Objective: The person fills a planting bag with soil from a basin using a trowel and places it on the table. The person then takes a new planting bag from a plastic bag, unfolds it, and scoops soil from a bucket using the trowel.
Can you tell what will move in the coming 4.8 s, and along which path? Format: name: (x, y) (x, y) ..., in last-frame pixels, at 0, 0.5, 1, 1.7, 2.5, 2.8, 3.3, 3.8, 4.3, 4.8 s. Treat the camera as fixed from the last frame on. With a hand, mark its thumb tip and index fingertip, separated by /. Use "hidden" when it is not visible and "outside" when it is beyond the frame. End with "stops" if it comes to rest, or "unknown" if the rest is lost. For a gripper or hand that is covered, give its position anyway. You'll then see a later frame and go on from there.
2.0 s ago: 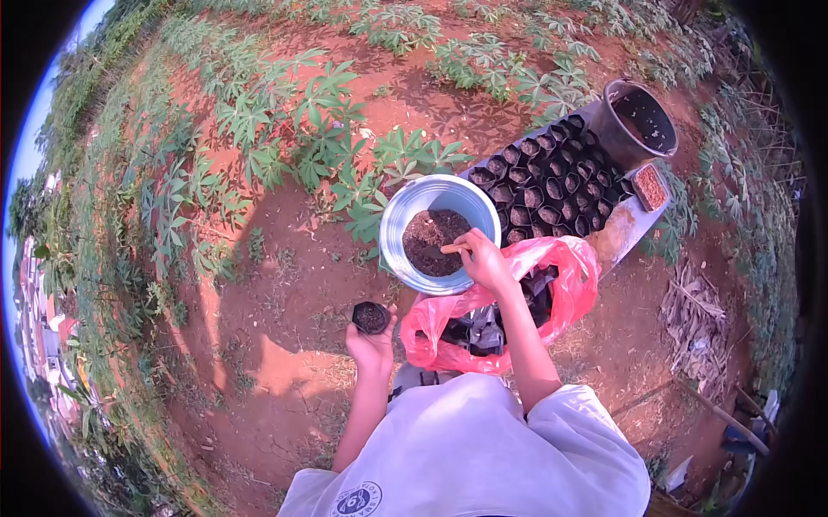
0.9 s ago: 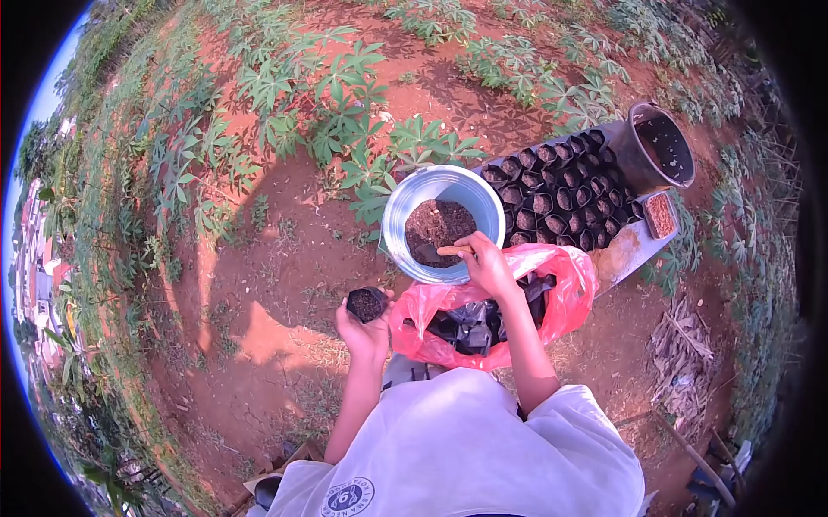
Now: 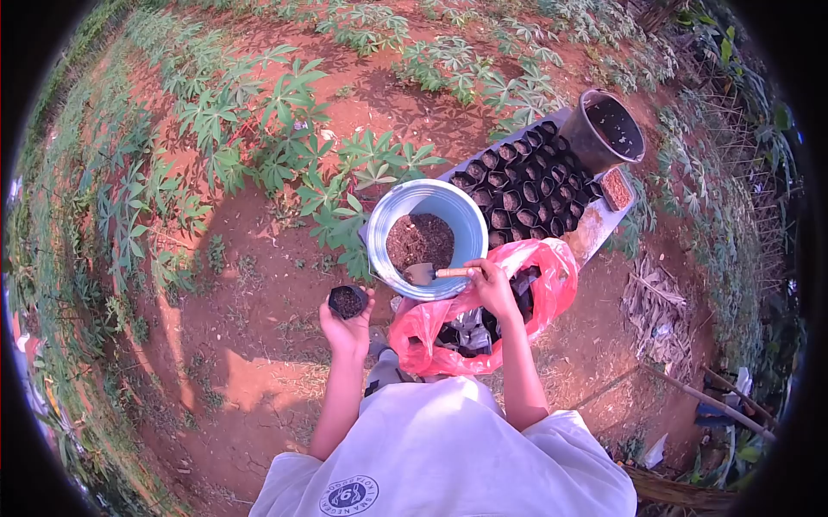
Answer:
small black planting bag: (348, 302) (359, 301) (419, 299) (481, 298) (409, 293) (366, 290) (347, 277) (349, 273) (347, 288) (374, 317)
small trowel with wooden handle: (442, 273) (452, 271) (501, 271) (552, 298) (507, 263) (460, 260) (442, 266) (441, 269) (444, 272) (456, 269)
left hand: (326, 298)/(347, 287) (336, 297)/(360, 285) (397, 294)/(417, 283) (465, 297)/(468, 285) (387, 296)/(393, 281) (344, 291)/(354, 278) (325, 277)/(340, 265) (328, 271)/(343, 260) (325, 288)/(342, 276) (352, 321)/(371, 303)
right hand: (471, 271)/(468, 267) (480, 269)/(476, 265) (540, 263)/(533, 257) (566, 303)/(567, 290) (530, 267)/(530, 257) (479, 266)/(478, 258) (464, 270)/(462, 264) (465, 270)/(464, 263) (473, 268)/(471, 265) (484, 259)/(479, 257)

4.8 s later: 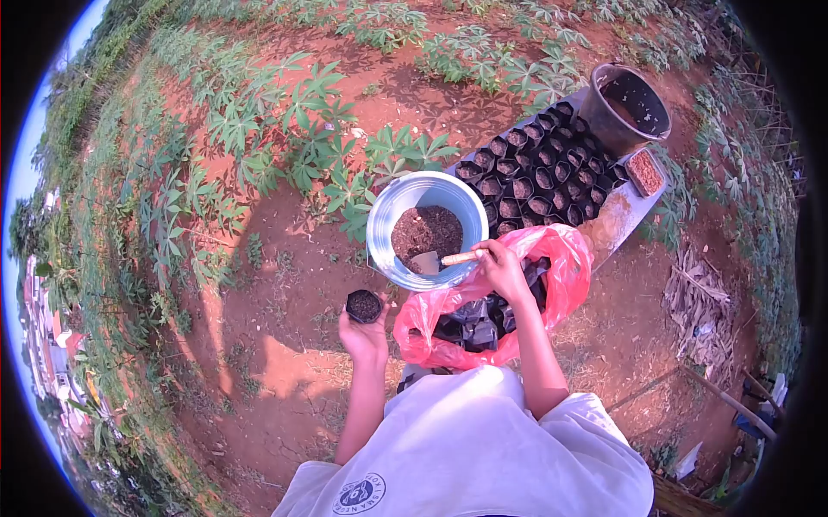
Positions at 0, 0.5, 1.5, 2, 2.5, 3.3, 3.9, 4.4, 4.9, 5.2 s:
small black planting bag: (364, 306) (425, 310) (474, 336) (476, 335) (432, 329) (363, 295) (341, 279) (339, 289) (363, 304) (374, 320)
small trowel with wooden handle: (449, 260) (505, 271) (524, 337) (520, 337) (468, 324) (438, 249) (440, 261) (439, 259) (445, 262) (448, 261)
left hand: (343, 309)/(361, 293) (402, 310)/(423, 293) (448, 335)/(461, 323) (456, 332)/(466, 324) (409, 326)/(423, 311) (337, 287)/(357, 284) (321, 268)/(339, 268) (320, 278)/(339, 276) (340, 293)/(361, 292) (348, 313)/(370, 308)
right hand: (478, 250)/(473, 247) (545, 259)/(537, 257) (553, 322)/(549, 313) (539, 322)/(537, 310) (490, 314)/(489, 301) (459, 257)/(456, 249) (464, 262)/(462, 257) (464, 256)/(462, 249) (475, 251)/(471, 251) (476, 248)/(472, 248)

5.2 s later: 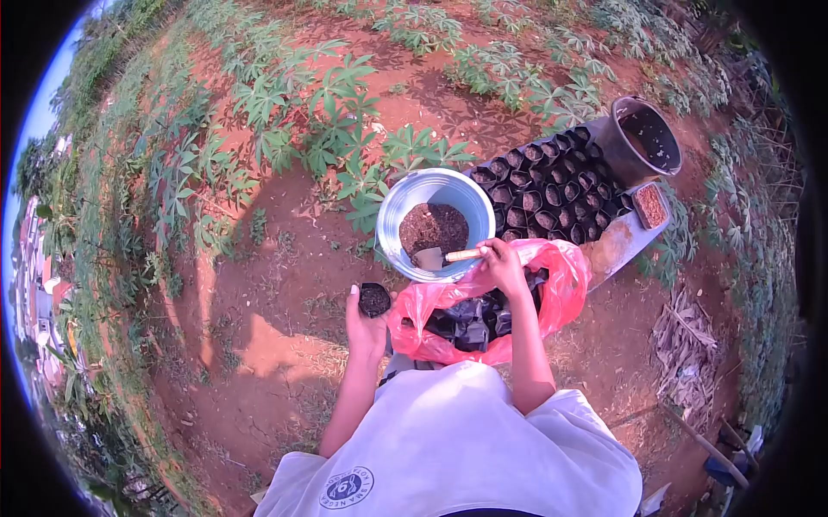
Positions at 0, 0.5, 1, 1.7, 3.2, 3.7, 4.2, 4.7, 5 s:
small black planting bag: (374, 300) (416, 310) (449, 321) (462, 315) (352, 265) (335, 260) (313, 250) (320, 243) (324, 246)
small trowel with wooden handle: (453, 256) (485, 273) (499, 315) (526, 317) (447, 244) (432, 238) (430, 241) (428, 248) (430, 250)
left hand: (350, 288)/(372, 287) (390, 300)/(413, 295) (430, 313)/(443, 301) (443, 305)/(463, 297) (332, 255)/(352, 253) (318, 247)/(337, 248) (296, 239)/(316, 238) (304, 231)/(323, 231) (307, 235)/(327, 233)
right hand: (481, 248)/(477, 248) (526, 256)/(518, 257) (530, 301)/(527, 298) (547, 305)/(549, 298) (456, 254)/(459, 239) (441, 242)/(447, 234) (447, 244)/(448, 239) (446, 251)/(446, 245) (448, 253)/(450, 246)

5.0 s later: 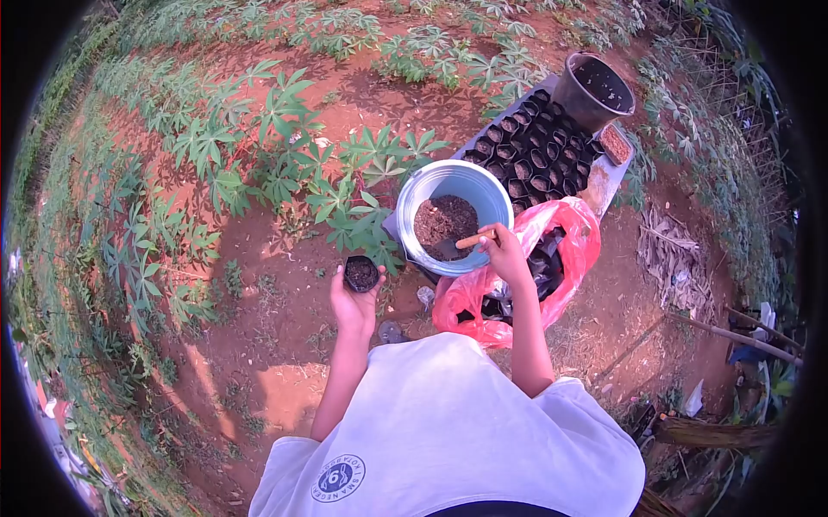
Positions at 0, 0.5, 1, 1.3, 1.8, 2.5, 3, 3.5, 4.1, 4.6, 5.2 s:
small black planting bag: (361, 274) (387, 281) (416, 289) (443, 293) (496, 288) (511, 280) (461, 288) (409, 293) (377, 286) (362, 280) (357, 282)
small trowel with wooden handle: (463, 243) (478, 249) (493, 249) (509, 246) (565, 254) (581, 263) (531, 249) (494, 230) (468, 222) (463, 230) (460, 237)
left hand: (338, 268)/(358, 259) (363, 277)/(383, 267) (395, 286)/(411, 274) (422, 290)/(439, 279) (477, 284)/(491, 274) (492, 277)/(503, 264) (440, 287)/(450, 279) (385, 291)/(403, 282) (355, 280)/(372, 275) (339, 273)/(359, 266) (335, 277)/(355, 266)
right hand: (483, 240)/(482, 232) (499, 245)/(498, 241) (515, 243)/(510, 241) (534, 239)/(529, 239) (590, 236)/(583, 235) (595, 267)/(594, 253) (559, 252)/(554, 238) (512, 235)/(508, 219) (483, 226)/(482, 214) (477, 232)/(475, 225) (473, 237)/(474, 230)

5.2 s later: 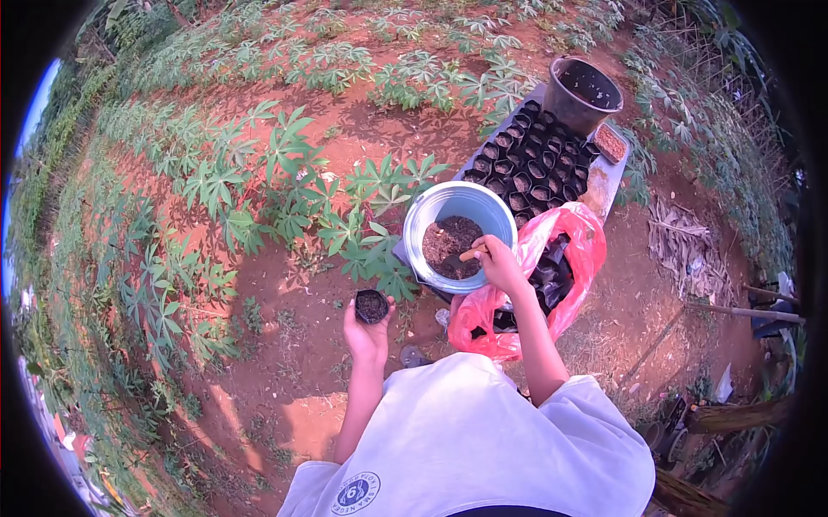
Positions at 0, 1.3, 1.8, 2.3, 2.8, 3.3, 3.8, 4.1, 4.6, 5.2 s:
small black planting bag: (371, 306) (401, 311) (394, 305) (393, 297) (412, 297) (464, 285) (502, 283) (513, 283) (511, 288) (471, 307)
small trowel with wooden handle: (466, 255) (481, 264) (483, 267) (483, 268) (493, 263) (543, 245) (567, 251) (573, 251) (568, 261) (527, 233)
left hand: (350, 304)/(368, 292) (381, 311)/(397, 297) (374, 302)/(392, 290) (373, 293)/(391, 284) (392, 294)/(410, 282) (444, 282)/(463, 271) (483, 275)/(496, 264) (496, 273)/(506, 264) (493, 283)/(504, 271) (453, 307)/(463, 298)
right hand: (478, 253)/(478, 246) (502, 258)/(500, 254) (505, 262)/(504, 259) (506, 261)/(504, 259) (517, 254)/(513, 255) (569, 237)/(565, 236) (590, 237)/(587, 235) (589, 248)/(588, 236) (591, 259)/(588, 248) (549, 230)/(546, 223)

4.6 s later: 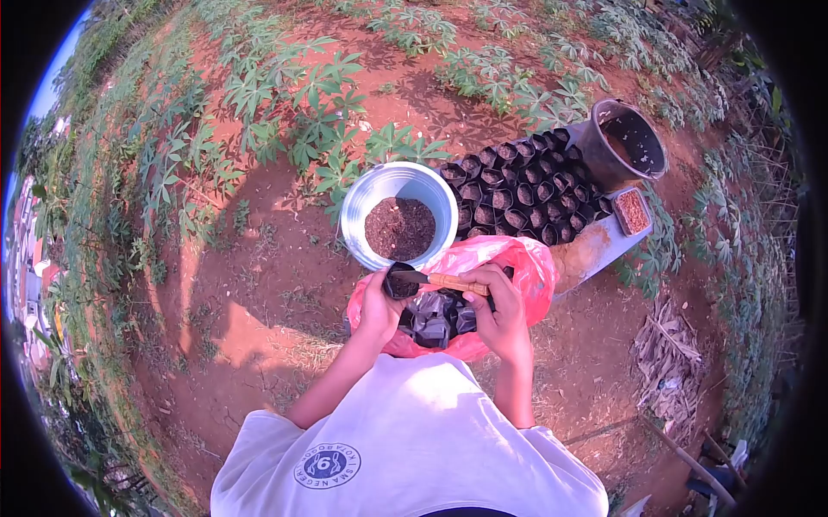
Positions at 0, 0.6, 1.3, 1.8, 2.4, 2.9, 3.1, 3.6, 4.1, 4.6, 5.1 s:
small black planting bag: (400, 283) (357, 281) (312, 259) (312, 256) (323, 267) (326, 271) (324, 265) (329, 249) (381, 257) (406, 275) (404, 283)
small trowel with wooden handle: (437, 280) (421, 232) (391, 221) (387, 225) (401, 241) (408, 248) (410, 250) (418, 251) (458, 267) (470, 278) (453, 278)
left hand: (382, 269)/(402, 264) (341, 272)/(355, 269) (295, 251)/(312, 248) (295, 247)/(312, 246) (305, 256)/(324, 255) (308, 261)/(327, 259) (307, 254)/(326, 253) (315, 234)/(334, 236) (370, 237)/(390, 245) (392, 253)/(409, 249) (388, 265)/(402, 262)
right hand: (470, 293)/(470, 279) (447, 241)/(445, 232) (404, 223)/(400, 216) (402, 225)/(402, 220) (420, 240)/(421, 235) (430, 245)/(430, 242) (433, 247)/(434, 244) (445, 251)/(444, 250) (493, 278)/(492, 274) (510, 282)/(509, 277) (481, 280)/(487, 271)

